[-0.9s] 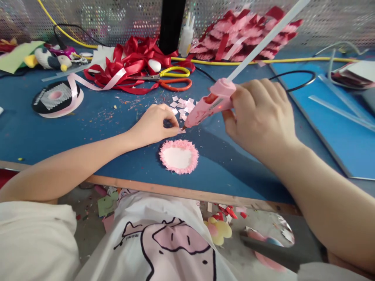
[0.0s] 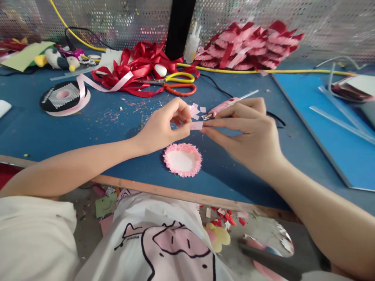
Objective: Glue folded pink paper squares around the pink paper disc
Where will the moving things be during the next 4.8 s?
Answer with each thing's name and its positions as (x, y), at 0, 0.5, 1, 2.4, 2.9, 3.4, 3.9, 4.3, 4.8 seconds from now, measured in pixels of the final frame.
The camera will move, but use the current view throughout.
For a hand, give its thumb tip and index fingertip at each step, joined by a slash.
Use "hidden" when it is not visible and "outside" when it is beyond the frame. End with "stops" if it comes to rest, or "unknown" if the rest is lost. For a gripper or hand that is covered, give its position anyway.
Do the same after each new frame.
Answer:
small pink paper square: (197, 126) (198, 129) (201, 126) (202, 129) (198, 132) (197, 135) (199, 140) (194, 142) (195, 143)
left hand: (191, 127)/(185, 121) (200, 130)/(187, 125) (190, 130)/(196, 120) (198, 130)/(198, 133) (191, 130)/(194, 136) (191, 133)/(193, 136) (198, 145)/(195, 142) (186, 146)/(189, 145) (187, 146)/(189, 146)
right hand: (202, 128)/(201, 125) (197, 133)/(198, 129) (203, 129)/(202, 129) (202, 130)/(201, 131) (200, 133)/(198, 133) (197, 134)/(200, 133) (199, 137)/(199, 136) (194, 141)/(193, 138) (195, 144)/(199, 140)

